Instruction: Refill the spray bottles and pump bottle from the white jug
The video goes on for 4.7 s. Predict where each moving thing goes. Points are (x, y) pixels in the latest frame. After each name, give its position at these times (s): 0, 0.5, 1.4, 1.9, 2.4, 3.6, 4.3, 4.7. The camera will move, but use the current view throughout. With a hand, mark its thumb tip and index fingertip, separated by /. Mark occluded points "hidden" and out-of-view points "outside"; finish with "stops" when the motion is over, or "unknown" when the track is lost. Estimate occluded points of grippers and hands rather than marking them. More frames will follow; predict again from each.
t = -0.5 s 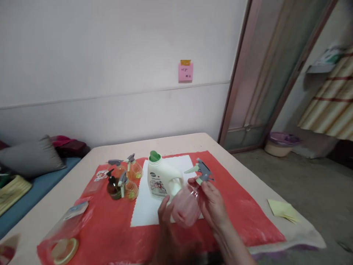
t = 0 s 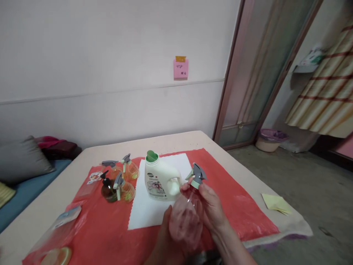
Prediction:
pink transparent spray bottle: (186, 219) (183, 220) (166, 192) (173, 167) (172, 156) (162, 147) (149, 147) (161, 155)
grey trigger spray head with tube: (197, 175) (214, 170) (201, 182) stops
right hand: (200, 182)/(191, 181) (215, 175)/(205, 172) (163, 213)/(177, 181) (174, 176)/(175, 157) (180, 163)/(166, 146) (169, 148)/(150, 144) (153, 152)/(136, 159) (172, 164)/(159, 152)

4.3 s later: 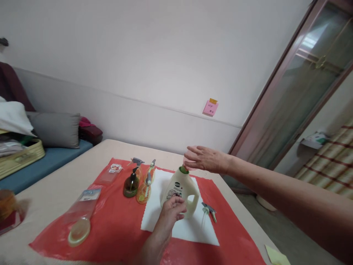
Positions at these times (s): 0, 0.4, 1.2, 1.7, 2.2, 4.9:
pink transparent spray bottle: (191, 160) (196, 170) (188, 217) (189, 219) (189, 222) (146, 219)
grey trigger spray head with tube: (208, 211) (208, 211) (204, 204) (230, 190) (208, 203) (147, 195)
left hand: (188, 202)/(184, 203) (189, 203)/(185, 204) (197, 221)/(186, 202) unknown
right hand: (199, 166)/(185, 166) (208, 181)/(199, 167) (205, 201)/(207, 200) (233, 192)/(233, 194) (209, 208)/(210, 201) (192, 226)/(186, 214)

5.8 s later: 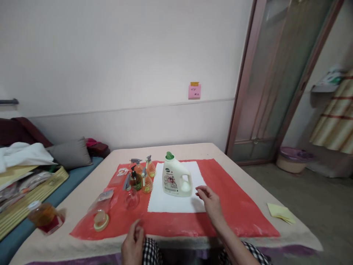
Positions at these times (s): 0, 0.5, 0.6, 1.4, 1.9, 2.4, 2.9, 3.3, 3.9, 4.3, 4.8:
left hand: (141, 228)/(139, 222) (151, 242)/(154, 237) (151, 242)/(154, 237) (151, 244)/(153, 252) (149, 245)/(152, 256) (148, 246)/(151, 256) (150, 246)/(152, 255) stops
right hand: (198, 189)/(197, 190) (215, 234)/(211, 233) (215, 237)/(211, 237) unknown

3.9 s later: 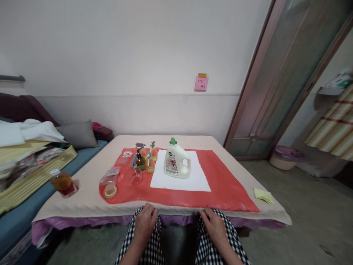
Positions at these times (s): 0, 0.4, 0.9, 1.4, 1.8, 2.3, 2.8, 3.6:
grey trigger spray head with tube: (135, 161) (135, 161) (135, 161) (135, 161) (135, 161) (135, 161) (135, 161) (142, 164)
left hand: (155, 207)/(155, 215) (155, 208)/(155, 215) (155, 208)/(155, 215) (153, 201)/(156, 216) (154, 187)/(159, 209) (153, 189)/(157, 210) (143, 181)/(132, 179) (148, 176)/(135, 169)
right hand: (201, 210)/(203, 219) (201, 210)/(203, 220) (201, 210)/(204, 220) (202, 203)/(201, 217) (202, 182)/(198, 205) (201, 186)/(197, 209) (193, 201)/(190, 220) (189, 201)/(188, 220)

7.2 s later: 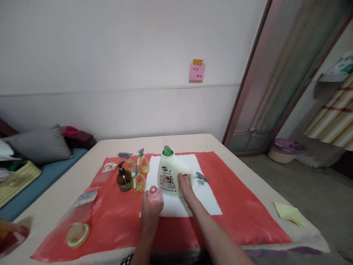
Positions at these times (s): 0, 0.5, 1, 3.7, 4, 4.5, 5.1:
pink transparent spray bottle: hidden hidden (167, 181) (161, 194) stops
white jug with green spout: (173, 174) (188, 166) (206, 171) (208, 178) stops
right hand: (180, 171)/(179, 164) (182, 174)/(192, 151) (201, 177)/(198, 157) (203, 184)/(195, 171) stops

